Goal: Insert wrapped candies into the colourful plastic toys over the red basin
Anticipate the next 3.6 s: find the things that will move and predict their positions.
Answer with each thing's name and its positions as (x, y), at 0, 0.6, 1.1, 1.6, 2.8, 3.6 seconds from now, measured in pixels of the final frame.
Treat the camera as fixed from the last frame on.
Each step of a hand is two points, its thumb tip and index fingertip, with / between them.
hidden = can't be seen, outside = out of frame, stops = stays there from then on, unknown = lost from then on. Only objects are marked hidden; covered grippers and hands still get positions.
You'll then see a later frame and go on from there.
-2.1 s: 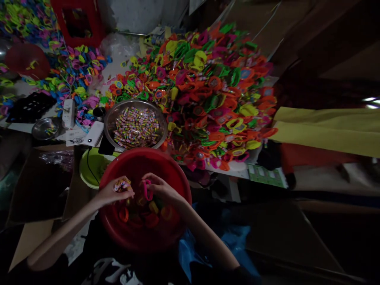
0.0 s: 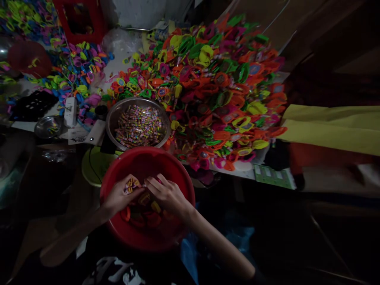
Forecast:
handful of wrapped candies: (131, 186) (137, 202) (133, 207) (131, 191) (132, 199) (131, 194)
yellow plastic toy: hidden hidden hidden (147, 189) (157, 203) (159, 195)
left hand: (143, 189)/(137, 187) (134, 202)/(135, 203) (136, 210)/(133, 209) (133, 195)/(133, 190) (141, 201)/(142, 195) (139, 196)/(141, 190)

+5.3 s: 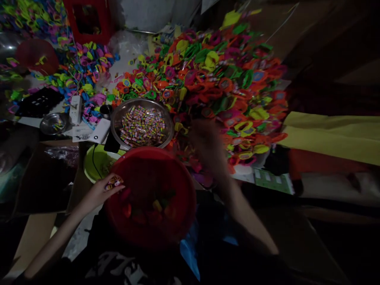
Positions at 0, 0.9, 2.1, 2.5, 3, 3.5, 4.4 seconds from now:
handful of wrapped candies: (113, 183) (123, 186) (124, 189) (124, 188) (126, 188) (125, 187) (134, 190)
pink plastic toy: hidden (142, 186) (146, 182) (143, 185) (145, 186) (234, 46) hidden
left hand: (123, 186)/(122, 182) (130, 186)/(134, 181) (134, 190)/(135, 186) (134, 189)/(135, 186) (136, 189)/(135, 190) (132, 186)/(132, 187) (141, 190)/(143, 187)
right hand: (187, 137)/(188, 128) (140, 193)/(138, 186) (140, 187)/(136, 178) (140, 187)/(133, 179) (143, 190)/(139, 187) unknown

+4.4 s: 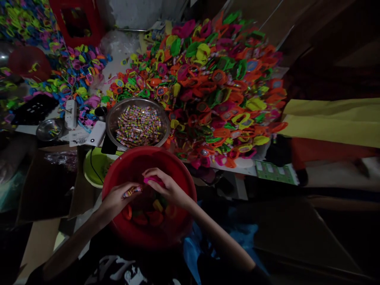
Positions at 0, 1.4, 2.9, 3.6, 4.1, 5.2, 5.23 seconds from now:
pink plastic toy: (154, 181) (152, 192) hidden hidden hidden hidden hidden
green plastic toy: hidden hidden hidden (153, 192) (146, 188) stops
left hand: (139, 192)/(142, 188) (127, 199)/(141, 190) (130, 192)/(136, 184) (136, 196)/(141, 187) stops
right hand: (149, 182)/(145, 179) (142, 196)/(141, 190) unknown

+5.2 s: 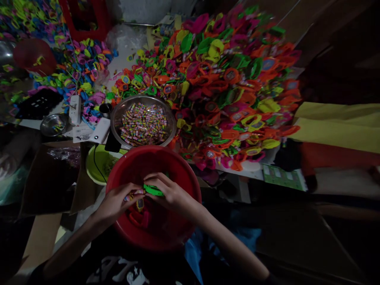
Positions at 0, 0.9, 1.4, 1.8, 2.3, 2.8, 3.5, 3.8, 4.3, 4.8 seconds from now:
handful of wrapped candies: (133, 195) (131, 196) (122, 182) (122, 184) (132, 178) (139, 179) (141, 179) (142, 179) hidden hidden
green plastic toy: (154, 190) (151, 194) (245, 78) outside hidden hidden hidden hidden hidden hidden
green plastic toy: hidden hidden hidden hidden hidden (164, 177) (158, 176) (155, 178) (153, 183) outside
left hand: (141, 196)/(142, 191) (140, 195)/(142, 192) (133, 181)/(131, 184) (131, 183)/(131, 184) (132, 179)/(137, 174) (143, 180)/(144, 175) (145, 181)/(147, 179) (145, 182)/(149, 180) (144, 183)/(146, 182) (128, 154)/(130, 155)
right hand: (148, 195)/(144, 186) (145, 195)/(140, 191) (180, 203)/(179, 205) (308, 99)/(282, 82) (156, 176)/(153, 175) (153, 181)/(156, 174) (150, 183)/(148, 171) (150, 183)/(146, 175) (149, 187)/(150, 187) unknown

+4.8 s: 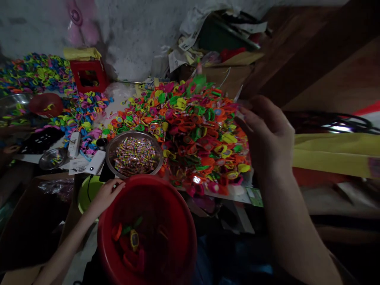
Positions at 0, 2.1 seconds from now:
left hand: (122, 184)/(124, 185) (139, 153)/(137, 151)

